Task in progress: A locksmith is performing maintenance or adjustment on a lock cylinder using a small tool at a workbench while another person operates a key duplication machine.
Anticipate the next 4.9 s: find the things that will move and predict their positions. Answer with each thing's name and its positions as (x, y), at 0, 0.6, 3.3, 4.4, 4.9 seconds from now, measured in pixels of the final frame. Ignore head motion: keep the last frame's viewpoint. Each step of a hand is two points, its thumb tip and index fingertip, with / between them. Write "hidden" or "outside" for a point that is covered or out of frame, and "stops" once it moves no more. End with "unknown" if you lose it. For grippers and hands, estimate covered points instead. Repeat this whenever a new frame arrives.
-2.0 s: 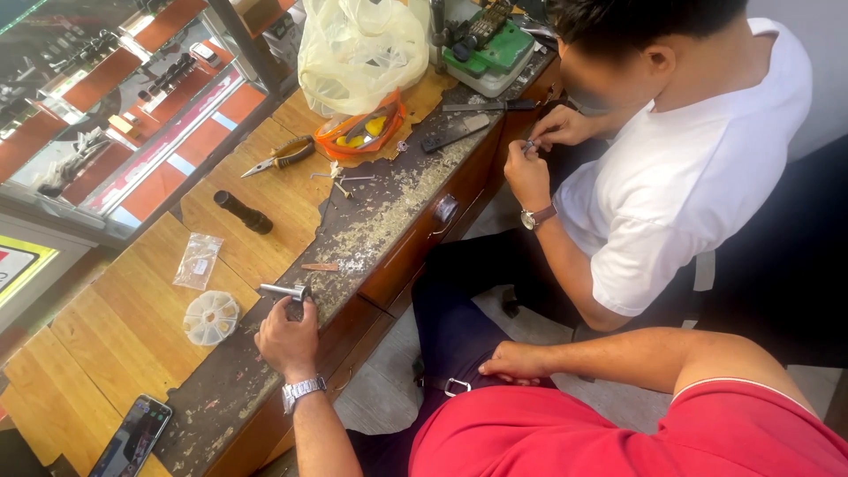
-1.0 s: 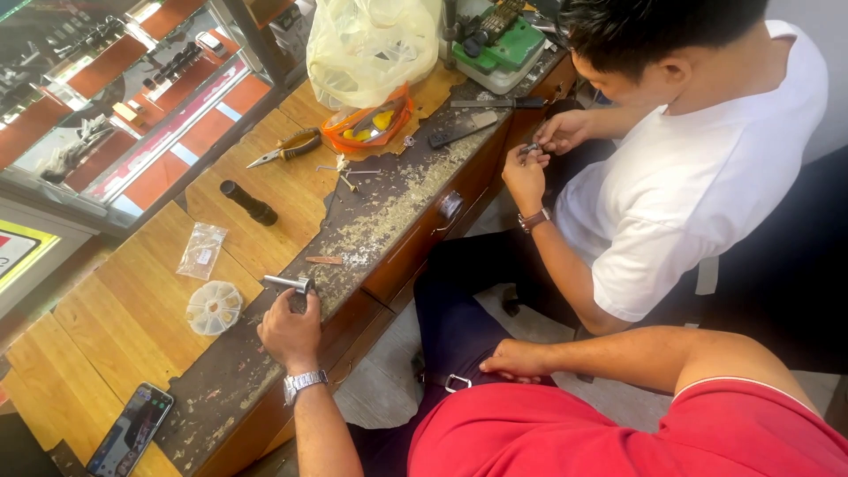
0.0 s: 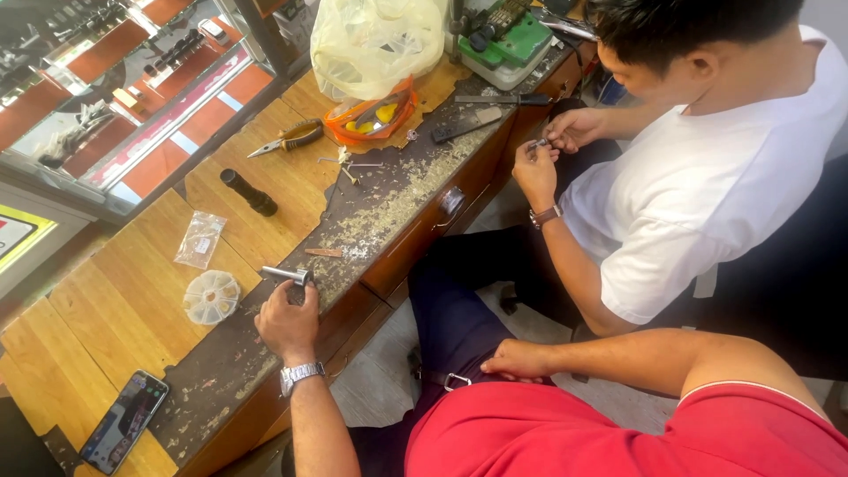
right hand: (482, 370)/(513, 379) (484, 370)/(515, 380) outside (476, 369)/(504, 381) (479, 367)/(506, 378)

